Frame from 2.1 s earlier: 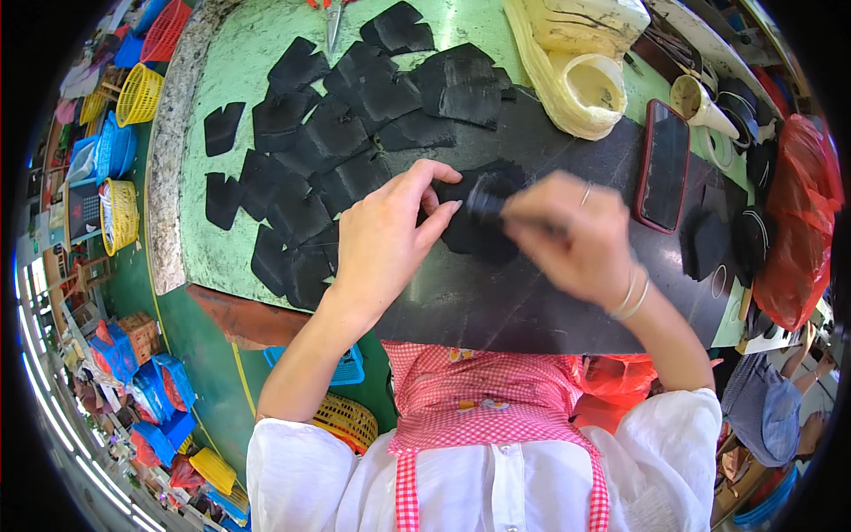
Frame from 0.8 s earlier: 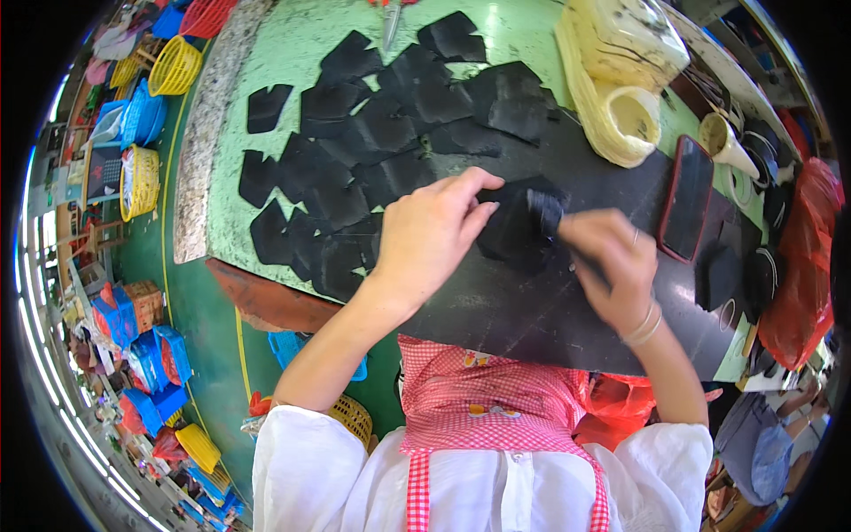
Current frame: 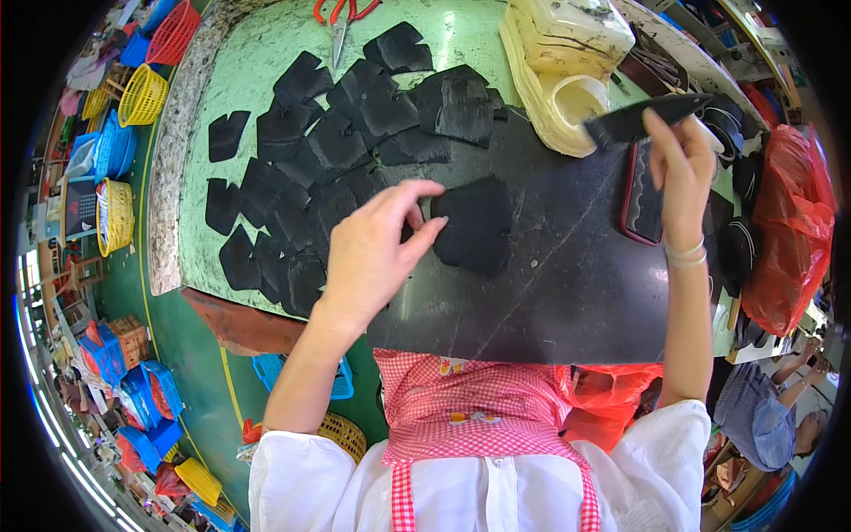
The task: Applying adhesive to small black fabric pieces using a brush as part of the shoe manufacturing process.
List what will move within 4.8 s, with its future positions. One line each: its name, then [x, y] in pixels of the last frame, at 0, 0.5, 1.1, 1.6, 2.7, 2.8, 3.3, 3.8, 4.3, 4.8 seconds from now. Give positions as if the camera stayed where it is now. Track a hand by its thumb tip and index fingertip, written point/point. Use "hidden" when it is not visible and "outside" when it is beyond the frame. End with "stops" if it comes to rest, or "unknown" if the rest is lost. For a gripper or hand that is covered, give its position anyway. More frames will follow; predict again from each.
black glue brush: [644, 118] [531, 187] [563, 205] [502, 269] [531, 187] [518, 247] [592, 226] [497, 216] [554, 269] [536, 215]
black fabric piece: hidden hidden hidden hidden [468, 223] [468, 223] [464, 191] hidden hidden hidden
black fabric piece: hidden hidden hidden hidden hidden hidden hidden [470, 225] [461, 206] hidden
left hand: [431, 222]/[433, 189] [438, 221]/[437, 196] [311, 181]/[298, 154] [440, 224]/[443, 198] [434, 224]/[437, 201] [438, 224]/[440, 202] [416, 192]/[413, 176] [435, 231]/[437, 203] [404, 199]/[401, 183] [371, 154]/[370, 135]
right hand: [635, 122]/[644, 139] [514, 228]/[512, 214] [550, 215]/[550, 195] [529, 275]/[503, 262] [512, 225]/[519, 211] [522, 241]/[523, 228] [582, 233]/[585, 215] [522, 242]/[505, 230] [550, 273]/[539, 264] [544, 214]/[531, 197]

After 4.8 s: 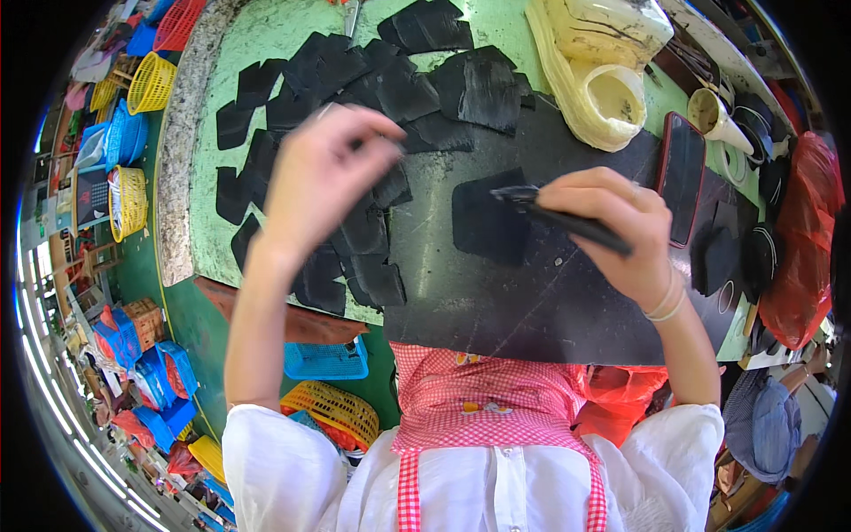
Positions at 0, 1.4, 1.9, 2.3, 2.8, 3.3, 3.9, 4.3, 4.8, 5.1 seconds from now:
black glue brush: [561, 217] [647, 68] [647, 68] [647, 68] [647, 68] [647, 68] [639, 70] [687, 90] [541, 223] [551, 273]
stack of black fabric pieces: [714, 258] [706, 250] [666, 296] [560, 305] [561, 296] [462, 298] [494, 238] [501, 248] stops
small dark grey scrap: hidden hidden [717, 233] [675, 237] [712, 380] hidden hidden hidden hidden hidden
left hand: [380, 141]/[378, 120] [391, 199]/[402, 186] [637, 307]/[683, 254] [528, 305]/[562, 246] [517, 281]/[544, 218] [436, 298]/[446, 249] [472, 246]/[471, 194] [455, 235]/[461, 197] [462, 234]/[470, 198] [466, 232]/[473, 197]
right hand: [567, 211]/[555, 194] [710, 247]/[725, 221] [661, 310]/[685, 280] [677, 253]/[691, 237] [696, 382]/[696, 363] [702, 319]/[702, 310] [643, 80]/[642, 58] [704, 98]/[702, 91] [548, 239]/[556, 220] [566, 285]/[562, 273]

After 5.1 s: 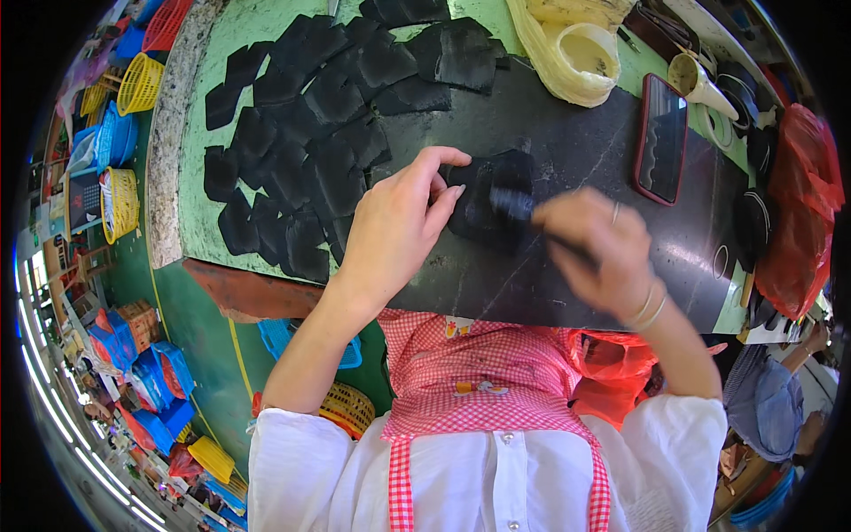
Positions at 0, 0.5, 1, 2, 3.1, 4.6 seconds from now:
black glue brush: [539, 223] [631, 205] [632, 94] [583, 261] [567, 259] [557, 260]
black fabric piece: [489, 199] [459, 153] hidden hidden hidden hidden
left hand: [454, 194]/[460, 159] [409, 165]/[405, 142] [446, 198]/[452, 159] [437, 220]/[434, 201] [449, 196]/[446, 176] [450, 197]/[456, 169]
right hand: [556, 241]/[550, 225] [622, 217]/[633, 189] [628, 106]/[641, 88] [575, 269]/[575, 260] [562, 265]/[548, 251] [539, 262]/[536, 251]

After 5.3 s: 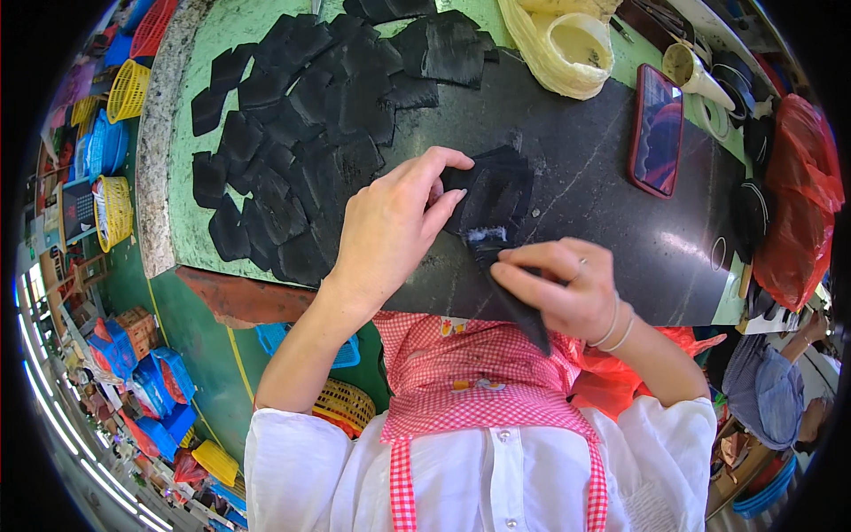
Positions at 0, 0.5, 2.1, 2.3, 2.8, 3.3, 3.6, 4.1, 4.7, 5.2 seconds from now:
black glue brush: [509, 286] [502, 301] [535, 228] [568, 252] [663, 66] [573, 174] [578, 214] [579, 177] [536, 278] [640, 73]
black fabric piece: hidden hidden hidden hidden hidden hidden hidden [479, 199] [486, 196] [259, 80]
left hand: [454, 195]/[462, 161] [457, 189]/[455, 171] [451, 194]/[453, 165] [431, 171]/[427, 152] [434, 191]/[442, 152] [454, 193]/[452, 162] [436, 184]/[431, 168] [305, 181]/[290, 154] [458, 187]/[455, 167] [240, 88]/[238, 88]
right hand: [529, 269]/[508, 258] [523, 308]/[499, 297] [547, 239]/[536, 228] [554, 254]/[548, 245] [650, 72]/[656, 85] [546, 204]/[548, 186] [573, 221]/[575, 212] [567, 185]/[565, 166] [535, 280]/[521, 266] [625, 85]/[638, 93]

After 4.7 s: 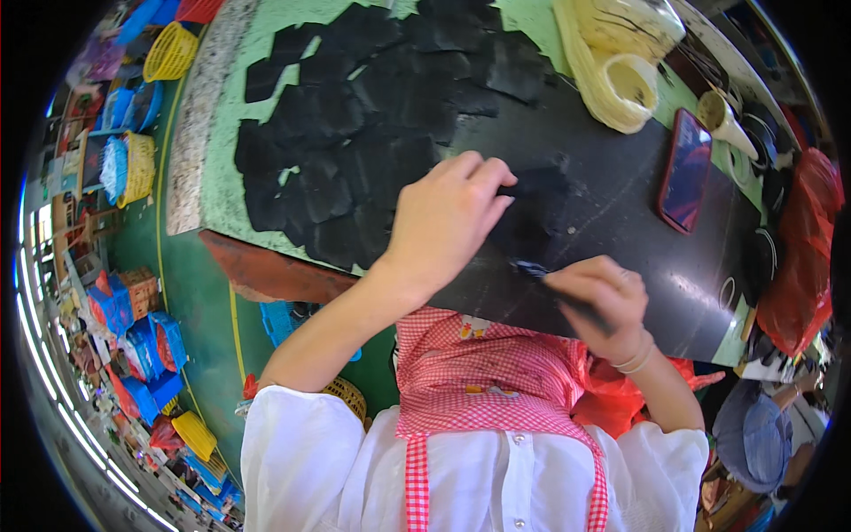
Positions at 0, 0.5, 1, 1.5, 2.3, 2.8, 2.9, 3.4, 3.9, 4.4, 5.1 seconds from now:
black glue brush: [564, 293] [680, 120] [590, 186] [548, 285] [545, 257] [663, 241] [685, 192] [624, 161] [576, 214] [662, 230] [586, 222]
black fabric piece: [529, 210] [323, 60] hidden hidden hidden hidden hidden hidden hidden hidden hidden
black fabric piece: hidden hidden hidden hidden [527, 211] [469, 236] [371, 248] hidden hidden hidden hidden
black fabric piece: hidden hidden hidden hidden hidden hidden hidden [526, 209] [526, 209] [464, 242] hidden
left hand: [503, 198]/[503, 179] [302, 64]/[298, 64] [493, 211]/[506, 178] [501, 207]/[506, 185] [495, 199]/[499, 177] [422, 239]/[418, 227] [333, 248]/[329, 236] [485, 205]/[496, 177] [487, 200]/[494, 177] [413, 242]/[411, 223] [494, 200]/[523, 161]
right hand: [561, 295]/[553, 279] [666, 129]/[676, 138] [595, 188]/[607, 188] [566, 286]/[554, 270] [571, 276]/[553, 259] [642, 243]/[644, 230] [678, 191]/[680, 177] [623, 157]/[630, 160] [588, 238]/[575, 206] [651, 237]/[651, 225] [579, 231]/[562, 199]

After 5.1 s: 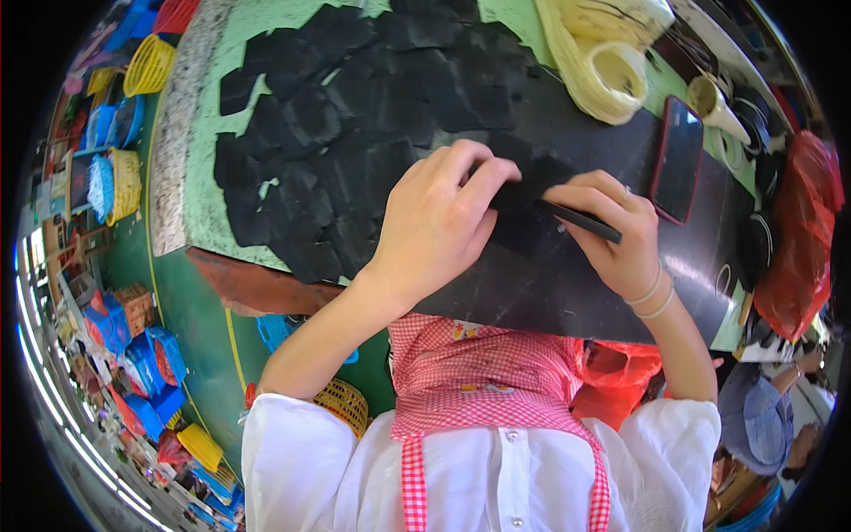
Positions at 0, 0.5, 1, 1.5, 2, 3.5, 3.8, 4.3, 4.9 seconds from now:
black glue brush: [574, 217] [569, 202] [571, 206] [557, 216] [608, 226] [649, 42] stops
banded bundle of black fabric pieces: hidden hidden hidden hidden hidden [755, 153] [766, 175] [666, 256] [625, 262]
white rubber band: hidden hidden hidden hidden hidden hidden hidden [653, 246] [615, 265]
black fabric piece: [524, 193] [258, 83] [190, 107] hidden hidden hidden hidden hidden hidden
left hand: [477, 200]/[504, 159] [262, 115]/[254, 114] [183, 133]/[176, 120] [472, 205]/[480, 180] [473, 199]/[479, 169] [479, 216]/[504, 211] [496, 210]/[521, 208] [646, 297]/[657, 216] [608, 294]/[629, 218]
right hand: [568, 226]/[547, 196] [568, 213]/[556, 190] [570, 214]/[560, 195] [568, 233]/[546, 213] [587, 228]/[590, 213] [752, 157]/[754, 141] [764, 180]/[773, 160] [667, 272]/[699, 221] [632, 284]/[646, 280]

